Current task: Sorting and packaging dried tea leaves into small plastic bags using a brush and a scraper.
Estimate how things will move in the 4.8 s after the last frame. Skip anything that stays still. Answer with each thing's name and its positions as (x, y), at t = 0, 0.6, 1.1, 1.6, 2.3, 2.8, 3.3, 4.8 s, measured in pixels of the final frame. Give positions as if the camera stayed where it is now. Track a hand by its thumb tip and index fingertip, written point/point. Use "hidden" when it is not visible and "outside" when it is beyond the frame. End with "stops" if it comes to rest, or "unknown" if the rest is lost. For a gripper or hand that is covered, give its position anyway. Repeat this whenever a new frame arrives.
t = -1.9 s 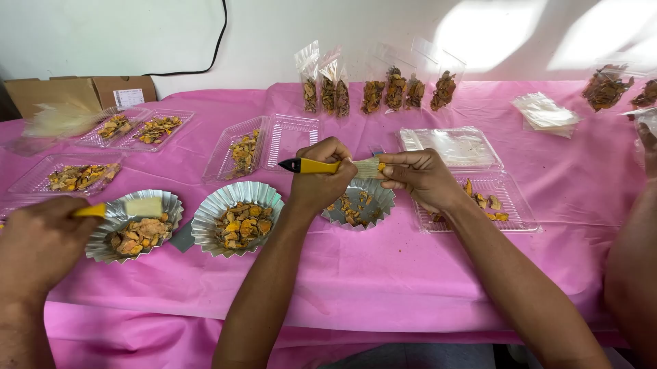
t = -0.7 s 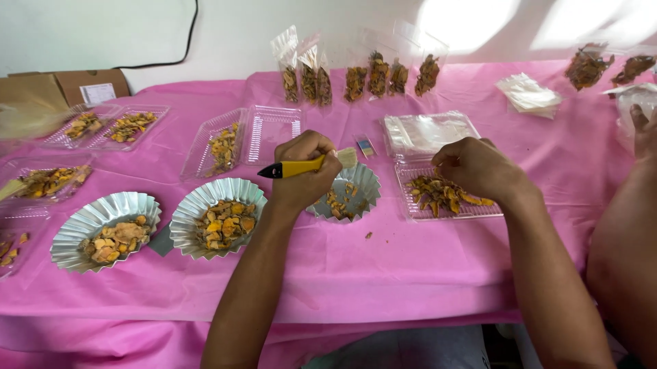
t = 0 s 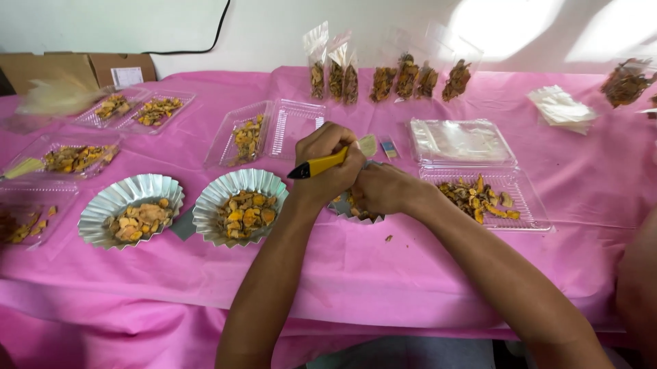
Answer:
yellow-handled brush: (333, 160) (332, 159) (330, 161) (349, 167) (348, 170) (343, 166) (343, 170) (337, 164)
left hand: (351, 145)/(352, 149) (351, 144)/(352, 148) (349, 149)/(348, 156) (372, 156)/(373, 159) (367, 153)/(370, 156) (359, 144)/(362, 149) stops
right hand: (359, 206)/(363, 200) (364, 196)/(370, 200) (373, 184)/(371, 183) (398, 153)/(393, 154) (443, 182)/(431, 160) (389, 166)/(394, 168) (389, 177)/(391, 172) (383, 153)/(380, 143)

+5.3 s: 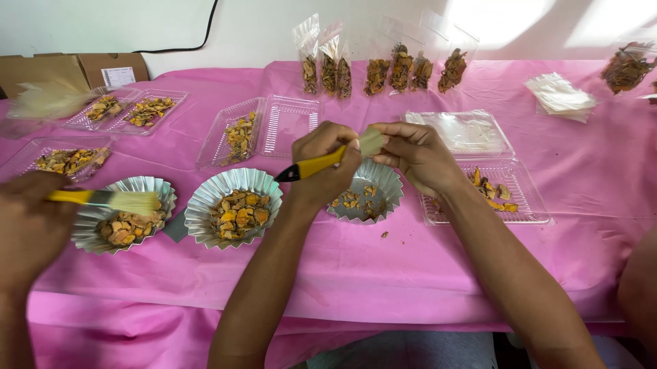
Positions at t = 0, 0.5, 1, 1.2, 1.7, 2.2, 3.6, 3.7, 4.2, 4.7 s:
left hand: (352, 142)/(356, 145) (349, 137)/(352, 139) (350, 146)/(351, 151) (343, 142)/(346, 146) (341, 136)/(343, 141) (341, 138)/(343, 141) (349, 143)/(352, 145) (351, 149)/(352, 153) (357, 149)/(359, 152) (347, 145)/(348, 146)
right hand: (381, 141)/(372, 129) (381, 143)/(376, 130) (441, 167)/(435, 152) (388, 166)/(401, 161) (400, 166)/(395, 170) (368, 186)/(365, 183) (381, 138)/(375, 142) (381, 139)/(377, 143) (452, 169)/(449, 165) (355, 185)/(367, 188)

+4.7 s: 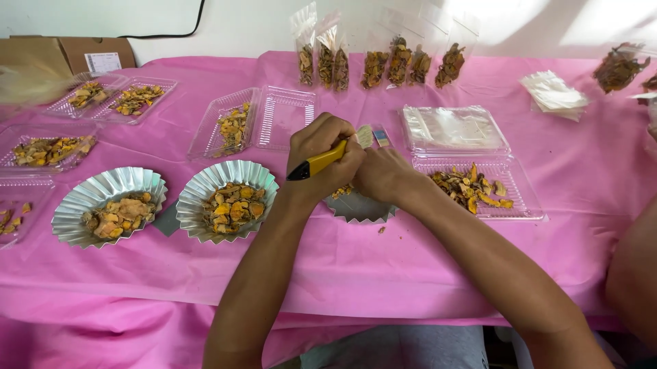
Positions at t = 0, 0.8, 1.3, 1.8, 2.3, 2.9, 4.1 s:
yellow-handled brush: (331, 157) (350, 163) (331, 153) (337, 157) (329, 157) (339, 157) (332, 153)
left hand: (348, 139)/(350, 140) (362, 156)/(360, 160) (363, 145)/(367, 149) (358, 142)/(361, 147) (347, 140)/(350, 140) (359, 148)/(356, 153) (349, 140)/(350, 145)
right hand: (353, 181)/(365, 183) (389, 147)/(381, 152) (393, 138)/(385, 138) (423, 151)/(417, 154) (337, 183)/(350, 180) (379, 155)/(376, 158) (408, 161)/(412, 165)

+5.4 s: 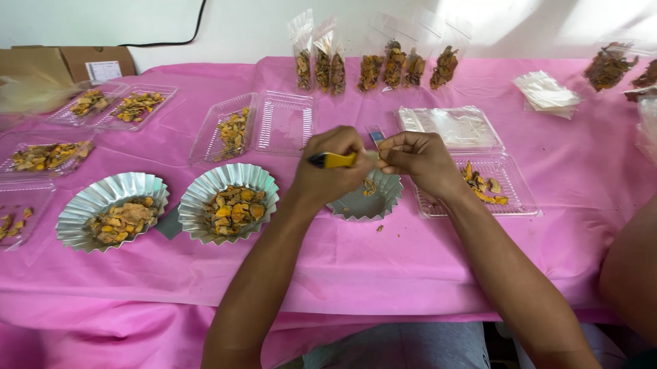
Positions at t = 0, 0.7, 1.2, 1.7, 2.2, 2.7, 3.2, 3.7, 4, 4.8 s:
yellow-handled brush: (344, 160) (317, 149) (313, 148) (318, 150) (334, 158) (320, 151) (332, 151) (314, 149) stops
left hand: (363, 156)/(355, 160) (341, 137)/(339, 147) (333, 131)/(333, 141) (336, 134)/(336, 143) (351, 149)/(349, 156) (344, 133)/(344, 140) (350, 147)/(346, 154) (334, 133)/(334, 142) stops
right hand: (384, 157)/(379, 149) (421, 152)/(418, 150) (359, 182)/(363, 187) (334, 196)/(345, 192) (378, 146)/(375, 151) (379, 149)/(377, 147) (384, 154)/(385, 143) (388, 170)/(378, 166) (339, 182)/(354, 189) (349, 178)/(355, 179)

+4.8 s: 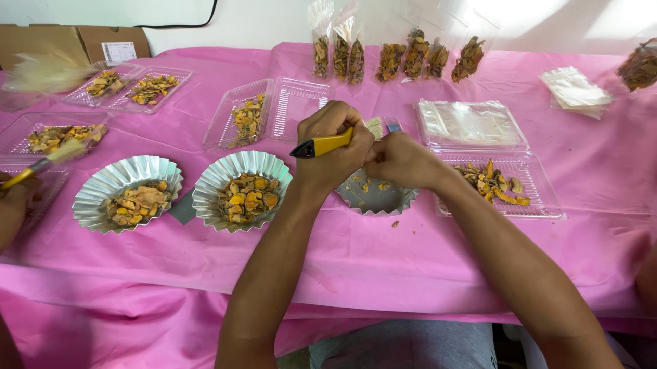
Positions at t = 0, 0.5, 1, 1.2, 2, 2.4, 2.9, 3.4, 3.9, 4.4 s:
yellow-handled brush: (336, 141) (356, 146) (345, 141) (347, 140) (342, 144) (342, 143) (344, 143) (345, 144) (342, 141) (349, 139)
left hand: (355, 125)/(355, 134) (376, 139)/(372, 148) (369, 127)/(371, 135) (371, 138)/(370, 144) (361, 130)/(361, 139) (360, 131)/(361, 139) (362, 130)/(360, 138) (366, 138)/(363, 147) (360, 125)/(361, 132) (377, 120)/(372, 114)
right hand: (366, 171)/(373, 172) (399, 145)/(398, 147) (401, 146)/(394, 135) (403, 143)/(397, 131) (409, 155)/(409, 155) (378, 172)/(382, 175) (380, 176)/(384, 180) (403, 148)/(395, 143) (405, 167)/(416, 164) (407, 157)/(412, 160)

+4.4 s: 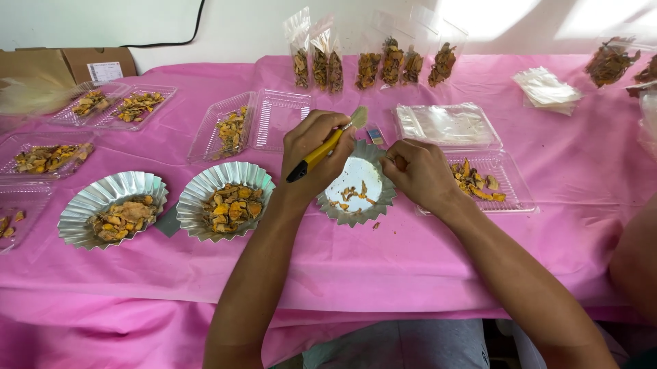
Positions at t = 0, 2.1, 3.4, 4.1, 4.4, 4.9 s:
yellow-handled brush: (326, 147) (170, 285) (319, 209) (330, 218) (321, 214) (232, 239)
fluted metal tin with a few crumbs: (355, 184) (353, 180) (353, 180) (353, 180) (342, 177) (336, 173)
clear clamshell box with dried slices and bags: (460, 157) (460, 157) (453, 163) (455, 179) (457, 178) (460, 178)
left hand: (352, 127)/(347, 122) (192, 310)/(149, 270) (338, 210)/(334, 198) (345, 218)/(344, 203) (330, 211)/(331, 203) (255, 239)/(238, 218)
right hand: (388, 161)/(393, 164) (467, 158)/(468, 138) (503, 190)/(510, 170) (510, 206)/(512, 199) (513, 206)/(512, 201) (515, 205)/(527, 190)

